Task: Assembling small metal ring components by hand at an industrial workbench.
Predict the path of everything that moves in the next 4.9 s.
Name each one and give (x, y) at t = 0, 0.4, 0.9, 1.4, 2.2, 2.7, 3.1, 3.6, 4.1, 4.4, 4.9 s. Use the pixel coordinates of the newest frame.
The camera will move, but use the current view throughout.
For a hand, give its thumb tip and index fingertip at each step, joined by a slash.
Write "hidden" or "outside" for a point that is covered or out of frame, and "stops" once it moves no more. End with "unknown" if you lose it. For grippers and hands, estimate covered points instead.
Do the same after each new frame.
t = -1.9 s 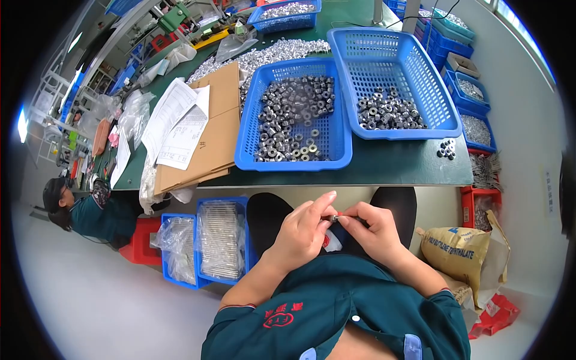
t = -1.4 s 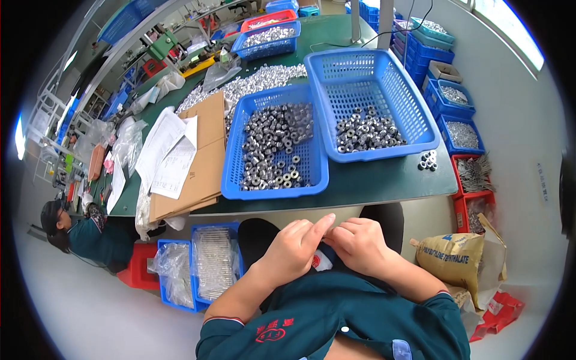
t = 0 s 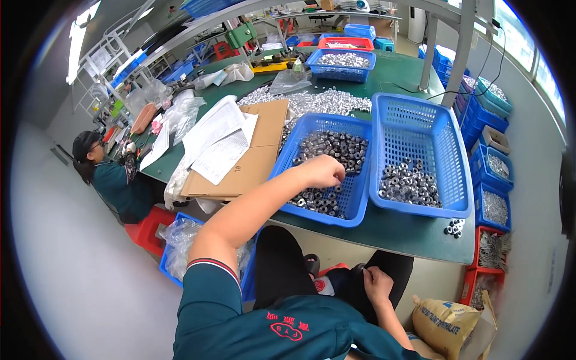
thin metal hand tool with dark handle: hidden hidden (358, 271) (335, 268) (325, 270) (337, 268) (332, 270) (324, 265) (372, 252) (376, 255) (368, 267)
small silver metal ring: hidden hidden (309, 206) (311, 256) (319, 262) (317, 261) (311, 255) (317, 256) (370, 246) hidden hidden
left hand: (337, 184)/(339, 180) (346, 189)/(348, 189) (302, 209)/(307, 197) (302, 255)/(308, 246) (315, 268)/(313, 259) (311, 265)/(312, 252) (305, 259)/(308, 249) (312, 260)/(314, 249) (361, 249)/(365, 240) (410, 188)/(414, 183) (372, 146)/(377, 141)
right hand: (365, 270)/(368, 273) (372, 272)/(375, 274) (363, 269)/(365, 269) (328, 269)/(333, 265) (327, 270)/(326, 276) (329, 265)/(329, 269) (322, 268)/(327, 267) (328, 264)/(331, 265) (377, 251)/(368, 260) (381, 256)/(374, 262) (372, 267)/(368, 272)

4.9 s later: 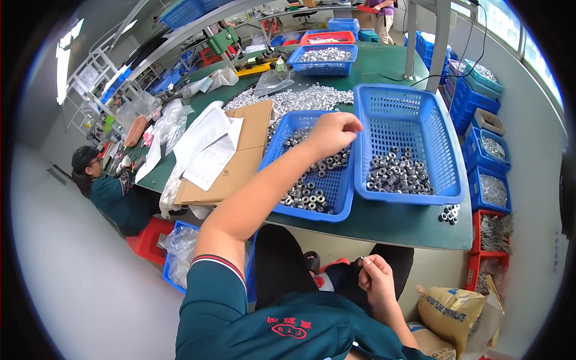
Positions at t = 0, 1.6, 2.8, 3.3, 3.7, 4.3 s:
thin metal hand tool with dark handle: (362, 260) (343, 271) (338, 253) (327, 257) (329, 261) (339, 263)
small silver metal ring: hidden hidden (317, 240) (318, 253) (321, 259) (328, 260)
left hand: (355, 138)/(360, 133) (315, 197)/(324, 196) (311, 241)/(319, 230) (314, 255)/(319, 245) (316, 263)/(319, 242) (321, 262)/(338, 244)
right hand: (366, 260)/(362, 265) (345, 271)/(344, 276) (332, 254)/(336, 249) (327, 257)/(327, 261) (335, 260)/(333, 266) (337, 266)/(341, 265)

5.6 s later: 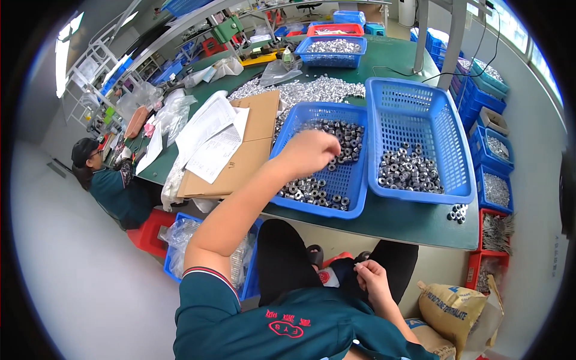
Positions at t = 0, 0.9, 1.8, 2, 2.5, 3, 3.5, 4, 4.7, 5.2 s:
thin metal hand tool with dark handle: (357, 265) (353, 265) (328, 258) (332, 259) (338, 260) (330, 256) (369, 247) (368, 260) (356, 265) (354, 266)
small silver metal ring: hidden (334, 179) (322, 256) (322, 257) (316, 249) (322, 252) (366, 239) hidden hidden hidden
left hand: (333, 157)/(337, 155) (329, 186)/(334, 177) (316, 257)/(324, 249) (317, 257)/(325, 250) (310, 251)/(313, 242) (316, 255)/(317, 246) (358, 238)/(362, 228) (387, 158)/(390, 162) (331, 198)/(335, 193) (335, 192)/(343, 183)
right hand: (359, 265)/(357, 270) (354, 265)/(351, 270) (328, 263)/(333, 261) (329, 258)/(331, 263) (332, 259)/(332, 263) (333, 262)/(335, 262) (373, 248)/(365, 255) (371, 260)/(367, 265) (359, 266)/(356, 270) (357, 267)/(354, 272)

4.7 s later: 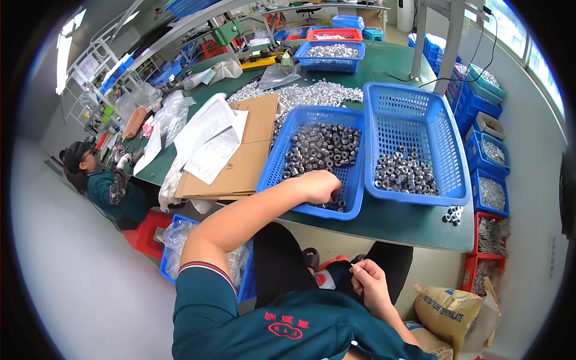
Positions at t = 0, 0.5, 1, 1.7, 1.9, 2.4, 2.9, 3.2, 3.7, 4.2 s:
thin metal hand tool with dark handle: (353, 265) (351, 267) (347, 258) (339, 264) (333, 263) (333, 261) (343, 265) (338, 257) (377, 244) hidden
small silver metal ring: hidden hidden (319, 215) (321, 257) (322, 258) (325, 258) (327, 257) (331, 254) hidden hidden
left hand: (329, 200)/(333, 195) (333, 194)/(341, 185) (317, 220)/(322, 210) (317, 262)/(328, 242) (319, 262)/(330, 239) (319, 260)/(331, 236) (323, 261)/(334, 230) (325, 256)/(343, 229) (368, 233)/(395, 218) (390, 157)/(397, 157)
right hand: (356, 267)/(353, 271) (354, 268)/(351, 273) (348, 259)/(347, 263) (332, 265)/(336, 263) (334, 264)/(336, 265) (337, 259)/(335, 267) (334, 264)/(339, 266) (339, 264)/(343, 264) (376, 246)/(371, 250) (372, 259)/(375, 262)

